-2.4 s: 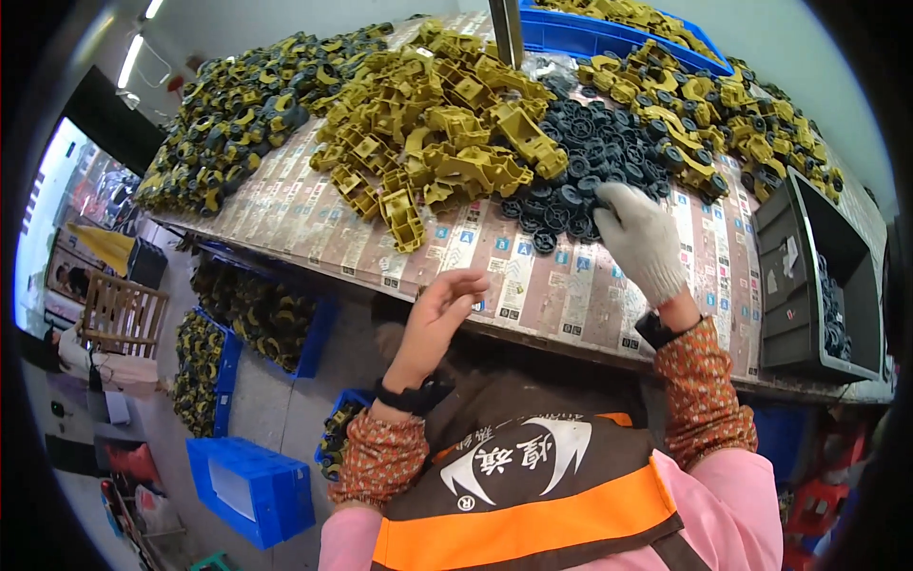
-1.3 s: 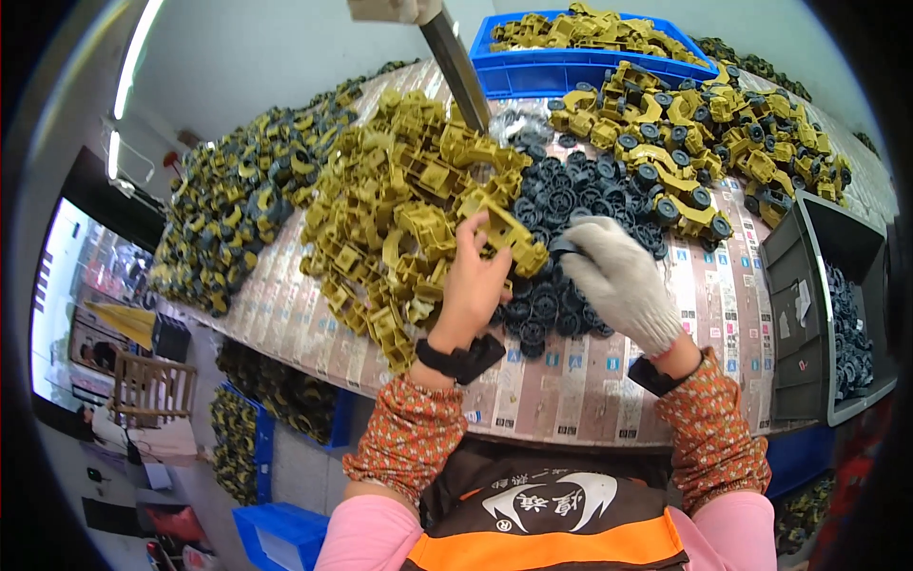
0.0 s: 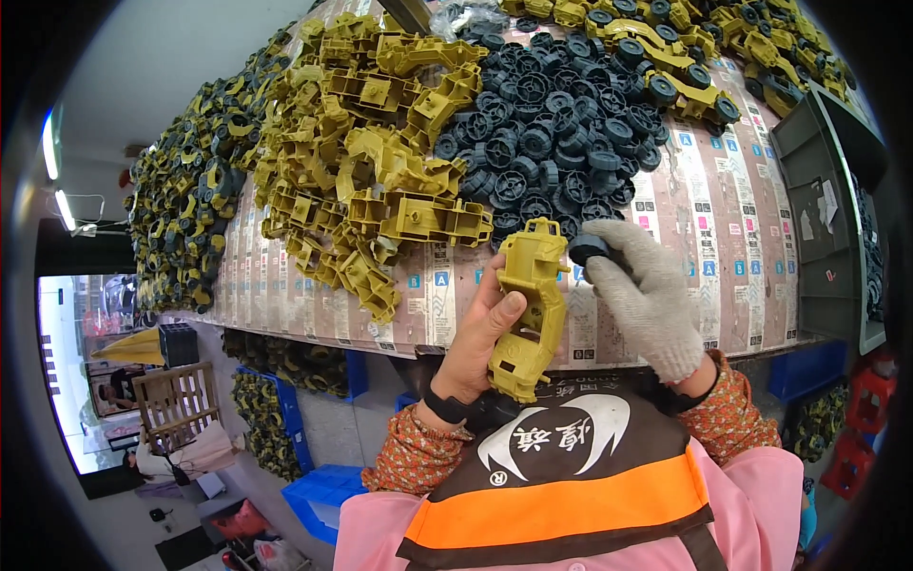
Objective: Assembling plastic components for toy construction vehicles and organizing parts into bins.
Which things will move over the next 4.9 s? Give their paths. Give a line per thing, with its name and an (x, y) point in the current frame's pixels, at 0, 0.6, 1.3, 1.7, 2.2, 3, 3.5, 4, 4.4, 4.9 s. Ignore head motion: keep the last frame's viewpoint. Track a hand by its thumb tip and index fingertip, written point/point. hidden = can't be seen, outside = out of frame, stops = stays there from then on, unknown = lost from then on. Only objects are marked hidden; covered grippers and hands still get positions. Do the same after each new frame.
yellow toy vehicle chassis: (529, 307) (540, 308) (558, 309) (518, 289) (504, 279) (536, 271) (577, 332) (546, 302) (549, 311) (561, 316)
dark gray toy wheel: (588, 250) (568, 261) (586, 271) (527, 239) (500, 224) hidden hidden hidden hidden hidden
dark gray toy wheel: hidden hidden (615, 190) (597, 212) (570, 294) (579, 322) hidden hidden hidden hidden
dark gray toy wheel: hidden hidden hidden hidden (644, 246) (644, 246) (644, 246) (644, 246) (614, 266) (592, 263)
left hand: (516, 295)/(521, 254) (549, 304)/(525, 262) (571, 306)/(547, 256) (530, 278)/(508, 244) (511, 262)/(498, 240) (558, 285)/(485, 224) (548, 315)/(541, 237) (548, 283)/(537, 239) (539, 281)/(551, 263) (577, 305)/(535, 240)
right hand: (595, 267)/(587, 237) (575, 285)/(574, 247) (599, 281)/(589, 260) (604, 217)/(618, 206) (580, 306)/(577, 279) (590, 332)/(572, 301) (621, 341)/(614, 304) (655, 247)/(660, 232) (615, 273)/(614, 251) (600, 284)/(596, 245)

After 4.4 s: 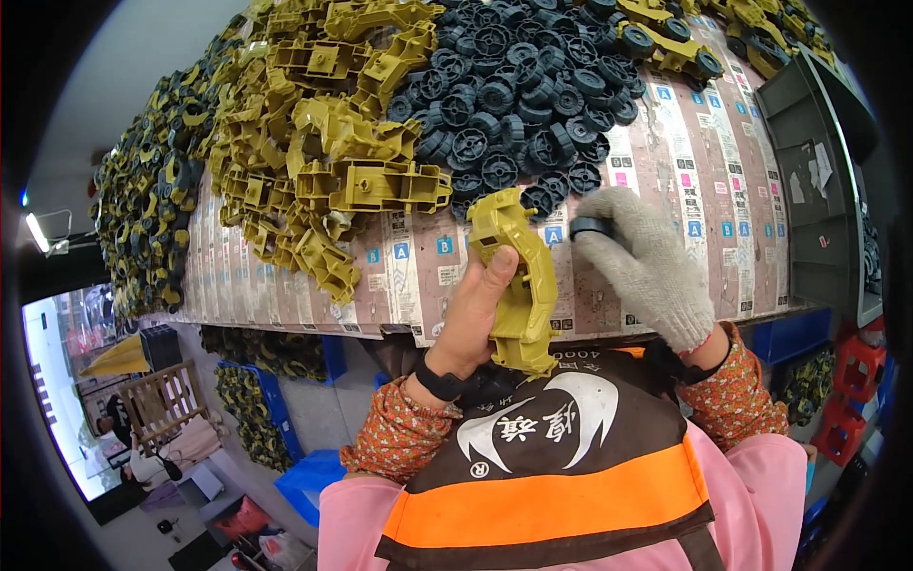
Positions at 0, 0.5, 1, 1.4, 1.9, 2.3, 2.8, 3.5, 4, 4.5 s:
yellow toy vehicle chassis: (519, 281) (533, 286) (545, 292) (490, 257) (477, 248) (476, 238) (499, 240) outside hidden hidden
dark gray toy wheel: (591, 228) (565, 226) (581, 249) (490, 186) (464, 172) (469, 175) hidden hidden hidden hidden
dark gray toy wheel: (583, 177) (583, 177) (583, 177) (586, 180) (549, 265) (544, 267) (560, 306) hidden hidden hidden
left hand: (506, 249)/(520, 229) (550, 274)/(500, 204) (566, 290)/(520, 208) (475, 227)/(486, 209) (470, 220)/(481, 204) (484, 230)/(443, 199) (530, 244)/(439, 187) (449, 216)/(448, 184) (453, 231)/(453, 205) (431, 261)/(428, 233)
right hand: (592, 236)/(590, 213) (575, 249)/(569, 206) (587, 257)/(584, 229) (590, 184)/(610, 177) (553, 280)/(554, 250) (562, 289)/(549, 258) (546, 313)/(546, 260) outside (431, 11)/(432, 5) (393, 11)/outside

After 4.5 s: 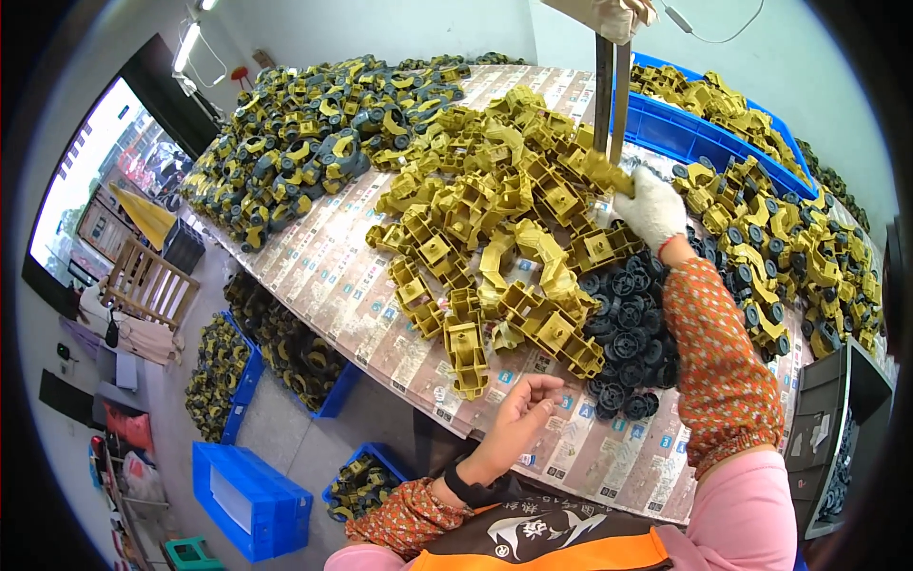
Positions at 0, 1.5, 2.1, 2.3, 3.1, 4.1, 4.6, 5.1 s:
yellow toy vehicle chassis: (606, 174) (595, 443) (604, 456) (605, 459) (575, 428) (634, 399) (586, 407) (638, 428)
dark gray toy wheel: hidden (657, 399) (642, 431) (642, 437) (607, 382) hidden hidden hidden
left hand: (551, 403)/(557, 381) (611, 412)/(609, 389) (622, 458)/(619, 402) (625, 463)/(621, 410) (583, 396)/(591, 384) (659, 408)/(628, 338) (608, 409)/(587, 344) (577, 413)/(600, 383)
right hand: (619, 197)/(636, 186) (655, 412)/(657, 386) (641, 444)/(647, 411) (640, 449)/(647, 418) (684, 385)/(686, 371) (633, 465)/(632, 432) (631, 418)/(639, 370) (657, 441)/(667, 432)

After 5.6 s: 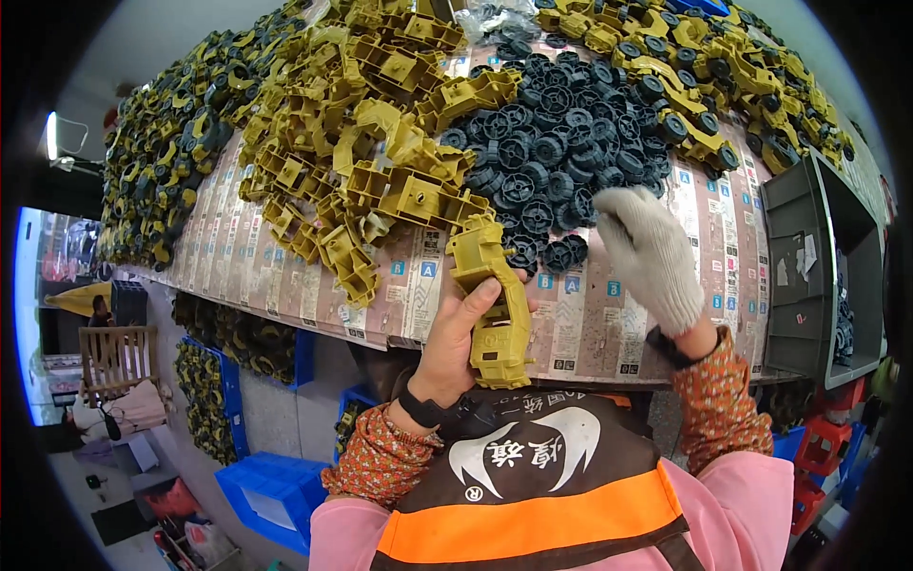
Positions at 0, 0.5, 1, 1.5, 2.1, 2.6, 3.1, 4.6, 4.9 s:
yellow toy vehicle chassis: (494, 300) (496, 307) (515, 318) (519, 319) (539, 328) (502, 320) (466, 303) (533, 344) (553, 248)
dark gray toy wheel: hidden hidden (481, 282) (490, 286) (514, 311) (471, 282) hidden hidden hidden
dark gray toy wheel: hidden (582, 199) (550, 267) (552, 272) (573, 307) (528, 270) (463, 243) hidden (587, 304)
dark gray toy wheel: hidden hidden hidden hidden (556, 254) (556, 256) (536, 303) hidden (513, 249)
left hand: (488, 279)/(500, 258) (487, 285)/(498, 261) (530, 307)/(492, 243) (538, 313)/(499, 247) (554, 342)/(521, 268) (518, 309)/(484, 247) (453, 275)/(450, 253) (559, 321)/(545, 247) (442, 290)/(484, 219)
right hand: (608, 225)/(607, 206) (594, 214)/(589, 197) (550, 284)/(548, 263) (555, 287)/(550, 260) (574, 315)/(566, 290) (576, 240)/(582, 230) (541, 312)/(533, 290) (551, 326)/(530, 287) (600, 244)/(580, 233)

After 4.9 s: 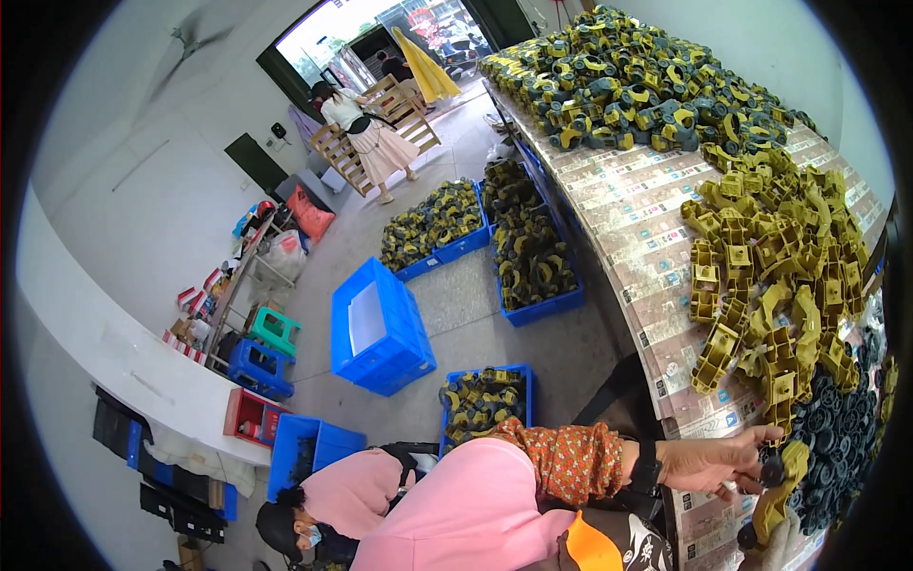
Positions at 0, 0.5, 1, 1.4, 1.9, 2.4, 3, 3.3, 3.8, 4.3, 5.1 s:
yellow toy vehicle chassis: (778, 492) (730, 476) (722, 488) (718, 500) (713, 488) (713, 500) (731, 474) (738, 470) (767, 484) hidden hidden
dark gray toy wheel: hidden hidden hidden hidden (691, 526) (688, 539) (717, 514) hidden hidden hidden hidden
dark gray toy wheel: hidden hidden hidden hidden (758, 469) (749, 490) (771, 440) hidden hidden hidden hidden
dark gray toy wheel: (747, 537) hidden hidden hidden hidden hidden hidden (705, 494) (732, 527) hidden hidden
dark gray toy wheel: (772, 470) hidden hidden hidden hidden (740, 458) (750, 421) (748, 424) (779, 445) hidden hidden
dark gray toy wheel: hidden hidden hidden hidden (753, 530) (756, 499) (747, 520) (764, 523) (767, 520) stops
left hand: (752, 448)/(781, 438) (758, 457)/(767, 421) (751, 478)/(765, 437) (746, 486)/(759, 447) (743, 463)/(746, 463) (742, 485)/(753, 453) (755, 444)/(762, 418) (755, 453)/(756, 415) (751, 469)/(763, 431) (729, 446)/(739, 433) (746, 384)/(751, 361)
right hand: (783, 518)/(780, 502) (771, 512)/(797, 489) (774, 495)/(783, 482) (757, 542)/(769, 521) (744, 542)/(765, 519) (751, 514)/(767, 490) (741, 531)/(756, 508) (756, 530)/(778, 510) (755, 524)/(783, 496) unknown

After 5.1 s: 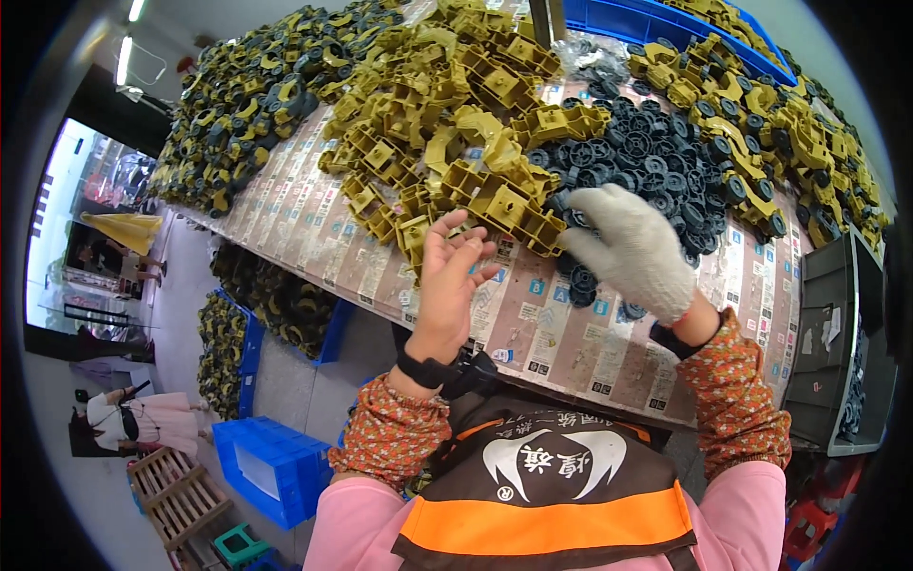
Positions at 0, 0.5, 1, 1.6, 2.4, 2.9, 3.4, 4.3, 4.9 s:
yellow toy vehicle chassis: (509, 210) (489, 263) (534, 341) (517, 349) (532, 355) (552, 363) (563, 364) (543, 328) (542, 313)
dark gray toy wheel: (635, 307) (635, 307) (635, 307) (635, 307) (635, 307) (635, 307) (635, 307) (641, 297) (583, 344)
dark gray toy wheel: hidden hidden hidden hidden (606, 334) (586, 312) (593, 331) (551, 267) (543, 245)
left hand: (474, 240)/(465, 216) (483, 257)/(493, 221) (495, 293)/(521, 270) (506, 291)/(529, 293) (519, 296)/(544, 286) (553, 319)/(559, 281) (586, 356)/(569, 292) (545, 294)/(534, 262) (551, 285)/(526, 241)
right hand: (576, 235)/(586, 213) (542, 312)/(548, 288) (580, 373)/(564, 356) (596, 281)/(582, 256) (610, 346)/(606, 318) (593, 326)/(586, 292) (602, 342)/(595, 317) (640, 309)/(643, 284) (593, 356)/(581, 329)

